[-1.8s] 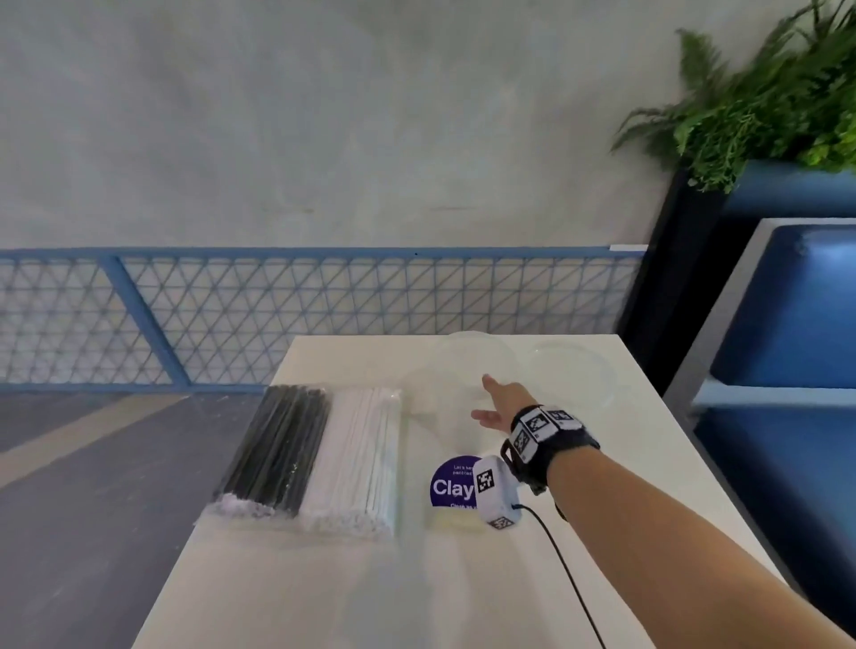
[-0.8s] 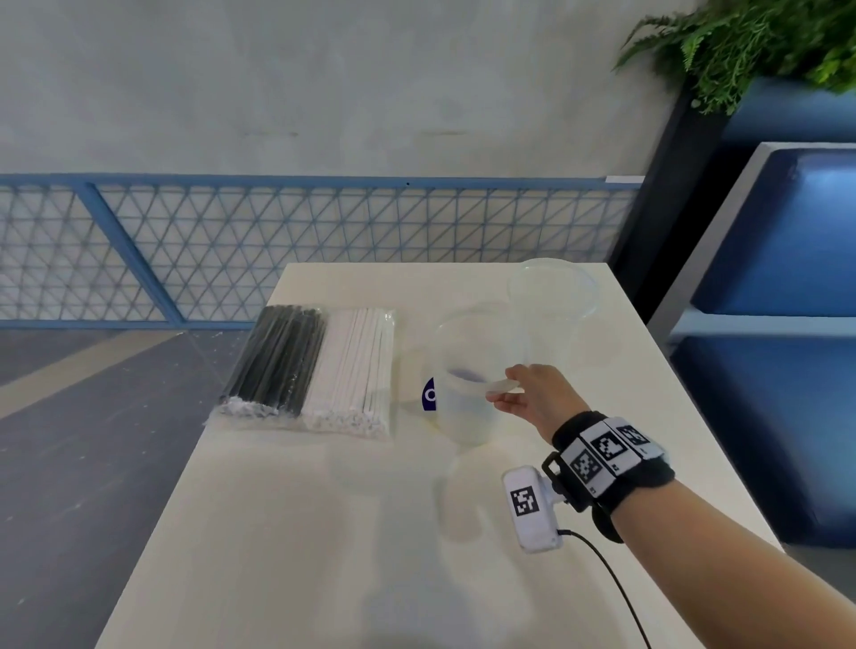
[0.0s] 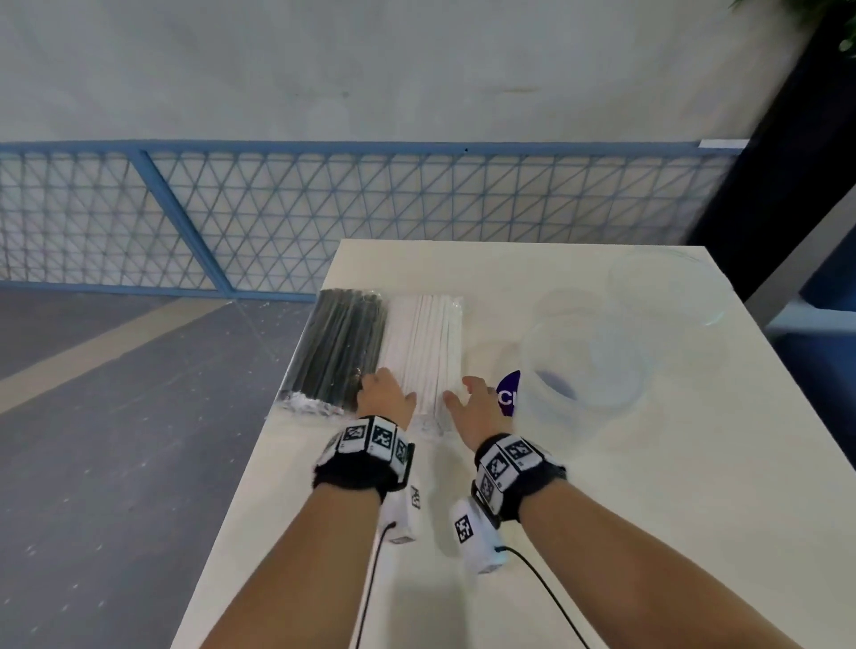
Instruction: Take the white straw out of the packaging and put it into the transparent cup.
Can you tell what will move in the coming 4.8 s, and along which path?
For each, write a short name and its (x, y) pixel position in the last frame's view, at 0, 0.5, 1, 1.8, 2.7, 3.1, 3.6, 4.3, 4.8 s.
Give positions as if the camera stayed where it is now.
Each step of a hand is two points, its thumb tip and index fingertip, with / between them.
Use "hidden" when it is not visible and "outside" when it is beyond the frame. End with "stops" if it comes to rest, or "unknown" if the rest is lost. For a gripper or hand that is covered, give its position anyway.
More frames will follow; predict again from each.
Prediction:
clear plastic bag for white straws: (421, 359) (437, 359) (398, 387) (529, 513) (524, 498) (522, 509) (508, 488) stops
left hand: (411, 392)/(386, 373) (426, 395)/(386, 364) (433, 432)/(384, 396) (540, 528)/(512, 433) (533, 487)/(493, 421) (532, 500)/(499, 432) (508, 503)/(486, 446) (513, 503)/(494, 431) (504, 512)/(489, 443)
right hand: (449, 392)/(463, 378) (442, 397)/(449, 392) (434, 430)/(457, 376) (567, 500)/(546, 429) (588, 435)/(588, 419) (565, 435)/(560, 438) (575, 323)/(612, 298) (529, 446)/(490, 386) (472, 456)/(480, 410)

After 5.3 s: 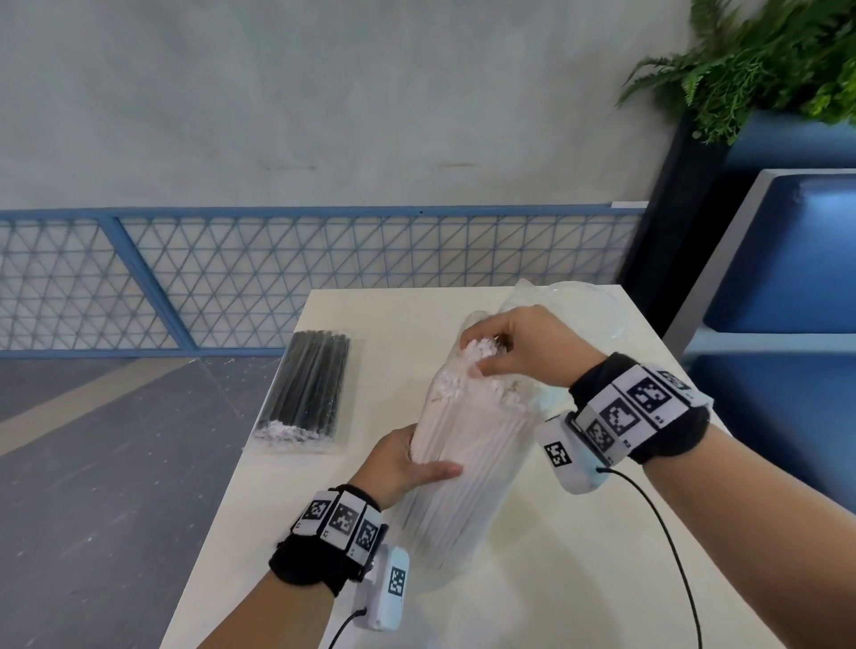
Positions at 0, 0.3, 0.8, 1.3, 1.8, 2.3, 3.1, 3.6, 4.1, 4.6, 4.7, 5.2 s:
clear plastic bag for white straws: (465, 458) (458, 447) (442, 453) (435, 446) (430, 450) (431, 448) (427, 444) (431, 444) (435, 440) (423, 437) (426, 434) (445, 419)
bunch of white wrapped straws: (475, 381) (464, 360) (447, 379) (459, 353) (471, 330) (473, 328) (517, 284) (565, 295) (541, 308) (622, 299) (638, 283) (544, 334)
left hand: (459, 469)/(453, 439) (455, 461)/(436, 435) (453, 422)/(437, 382) (437, 404)/(431, 379) (433, 402)/(427, 382) (432, 401)/(427, 382) (428, 393)/(423, 381) (418, 384)/(411, 373) (423, 385)/(418, 375) (400, 385)/(391, 375) (400, 383)/(390, 373) (429, 381)/(424, 371)
right hand: (465, 371)/(455, 347) (473, 353)/(491, 315) (428, 373)/(438, 350) (440, 331)/(457, 309) (454, 308)/(459, 302) (439, 330)/(446, 323) (479, 288)/(484, 288) (552, 272)/(559, 278) (516, 294)/(527, 300) (599, 278)/(608, 285) (610, 264)/(626, 271) (523, 316)/(541, 307)

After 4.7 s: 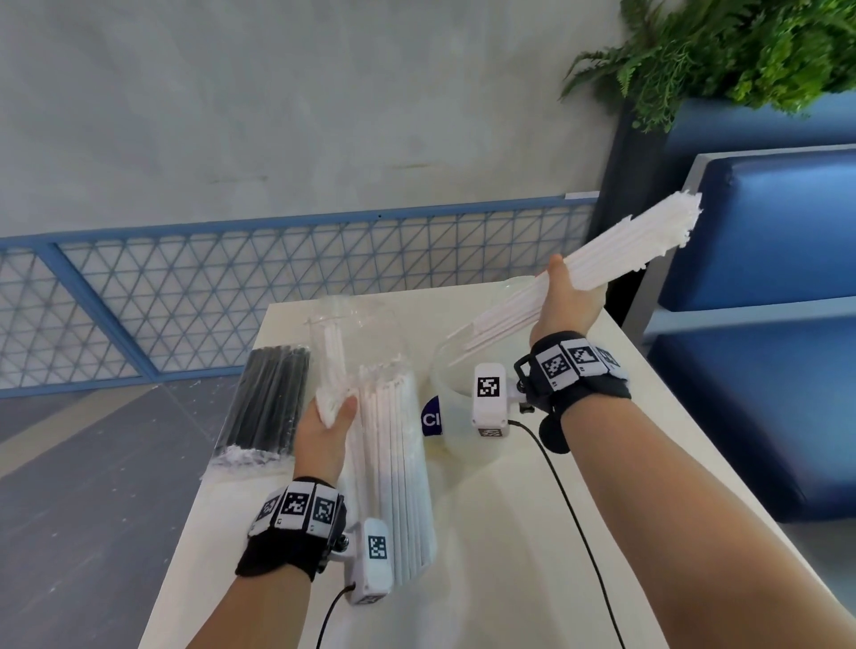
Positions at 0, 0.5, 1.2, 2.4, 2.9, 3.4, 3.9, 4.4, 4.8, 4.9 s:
clear plastic bag for white straws: (385, 444) (401, 427) (375, 428) (376, 430) (376, 435) (379, 434) (383, 437) (390, 436) (394, 441) (396, 440)
bunch of white wrapped straws: (575, 276) (491, 333) (488, 366) stops
bunch of white wrapped straws: hidden hidden hidden hidden hidden hidden (406, 407) (417, 382) (414, 390) (419, 385)
left hand: (354, 395)/(345, 385) (382, 390)/(376, 381) (374, 418)/(350, 387) (397, 439)/(361, 384) (387, 449)/(361, 396) (389, 448)/(359, 392) (395, 435)/(364, 387) (405, 430)/(375, 384) stops
right hand: (550, 258)/(567, 263) (473, 316)/(490, 306) (402, 366)/(420, 335) (390, 430)/(381, 353) (382, 428)/(392, 383) (386, 429)/(395, 374) (378, 419)/(388, 397) (393, 346)/(418, 355) (387, 385)/(406, 360) (390, 372)/(408, 348)

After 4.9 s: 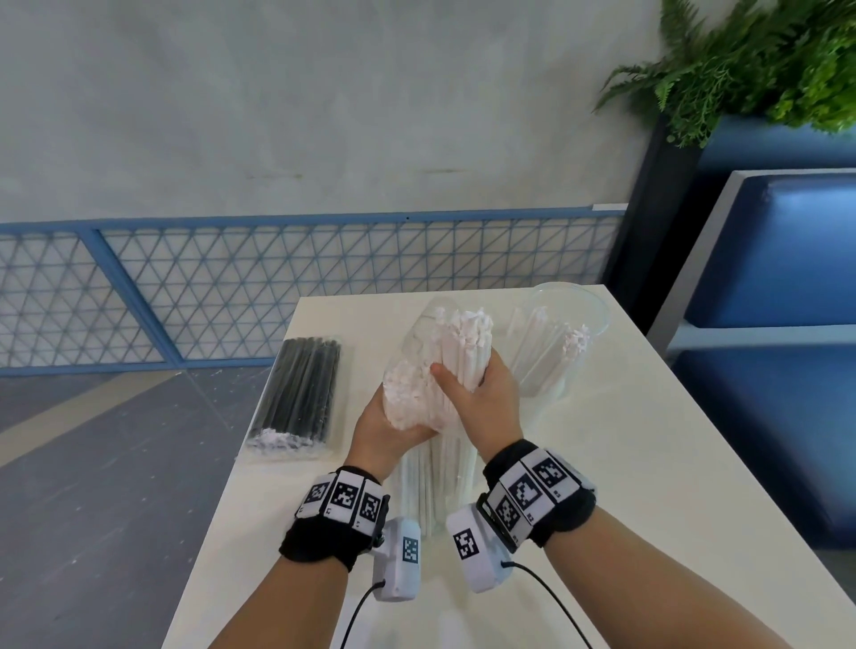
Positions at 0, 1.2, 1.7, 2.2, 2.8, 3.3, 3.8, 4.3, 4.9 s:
clear plastic bag for white straws: (432, 431) (422, 421) (423, 421) (417, 420) (424, 412) (432, 411) (431, 412) (430, 413) (434, 425)
bunch of white wrapped straws: (461, 377) (525, 300) (519, 323) (595, 285) (543, 306) (517, 347) (521, 343) (515, 344) hidden
left hand: (445, 424)/(415, 376) (435, 426)/(405, 384) (432, 417)/(404, 380) (421, 408)/(389, 372) (425, 407)/(398, 373) (433, 411)/(410, 375) (434, 411)/(412, 375) (431, 416)/(411, 379) (440, 424)/(418, 380)
right hand: (435, 363)/(452, 342) (506, 281)/(508, 282) (483, 319)/(490, 317) (569, 260)/(573, 268) (509, 312)/(535, 297) (494, 331)/(539, 296) (504, 342)/(535, 323) (506, 320)/(531, 292) (434, 406)/(447, 349)

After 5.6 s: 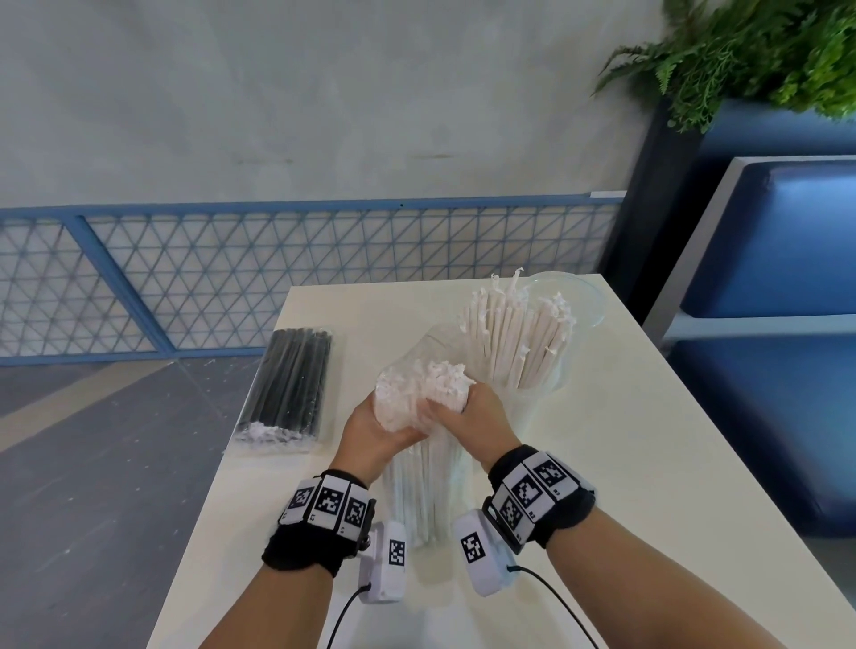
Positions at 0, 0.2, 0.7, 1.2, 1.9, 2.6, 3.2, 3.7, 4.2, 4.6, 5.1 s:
clear plastic bag for white straws: (427, 428) (428, 429) (433, 427) (422, 420) (415, 420) (430, 412) (433, 413) (423, 424) (420, 447) (422, 460) (426, 450)
bunch of white wrapped straws: (447, 401) (456, 389) (472, 367) (503, 342) (555, 315) (538, 332) (539, 326) hidden hidden hidden hidden
bunch of white wrapped straws: hidden hidden hidden hidden hidden hidden hidden hidden (415, 427) (430, 427) (461, 386)
left hand: (432, 428)/(412, 388) (438, 426)/(414, 387) (443, 425)/(425, 390) (435, 427)/(416, 391) (422, 413)/(397, 387) (426, 406)/(405, 377) (427, 411)/(407, 381) (425, 416)/(402, 384) (448, 459)/(422, 386) (453, 483)/(435, 391) (453, 456)/(437, 428)
right hand: (421, 399)/(428, 376) (440, 358)/(445, 352) (448, 359)/(455, 341) (508, 296)/(511, 291) (585, 264)/(584, 267) (533, 278)/(540, 245) (511, 320)/(492, 313) (454, 374)/(448, 358) (400, 431)/(409, 382) (398, 428)/(413, 405) (450, 334)/(453, 335)

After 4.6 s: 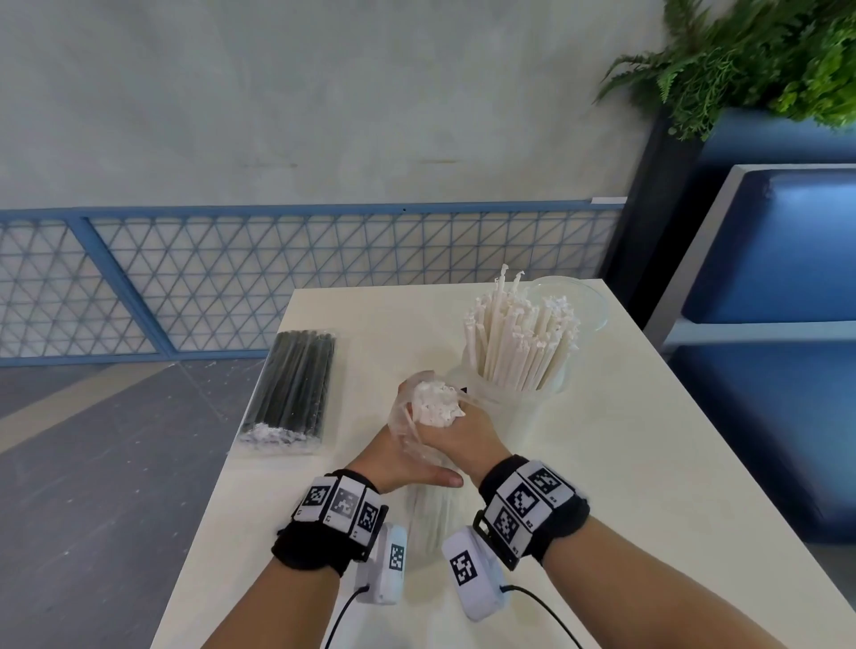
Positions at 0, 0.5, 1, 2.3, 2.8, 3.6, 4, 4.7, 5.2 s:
clear plastic bag for white straws: (427, 462) (431, 452) (438, 437) (403, 393) (399, 416) (453, 504) (496, 497) (514, 518) (527, 525)
bunch of white wrapped straws: (435, 428) (466, 388) (485, 350) (499, 302) (503, 324) stops
left hand: (458, 484)/(440, 393) (458, 457)/(442, 429) (463, 451)/(447, 415) (411, 384)/(419, 388) (376, 388)/(395, 388) (417, 468)/(391, 452) (393, 448)/(401, 470) (435, 489)/(433, 490) (528, 576)/(514, 478)
right hand: (404, 429)/(419, 406) (456, 336)/(459, 337) (448, 351)/(458, 339) (484, 252)/(501, 216) (512, 337)/(518, 313) (511, 491)/(500, 492) (595, 460)/(580, 455) (561, 553)/(569, 500) (561, 571)/(572, 490)

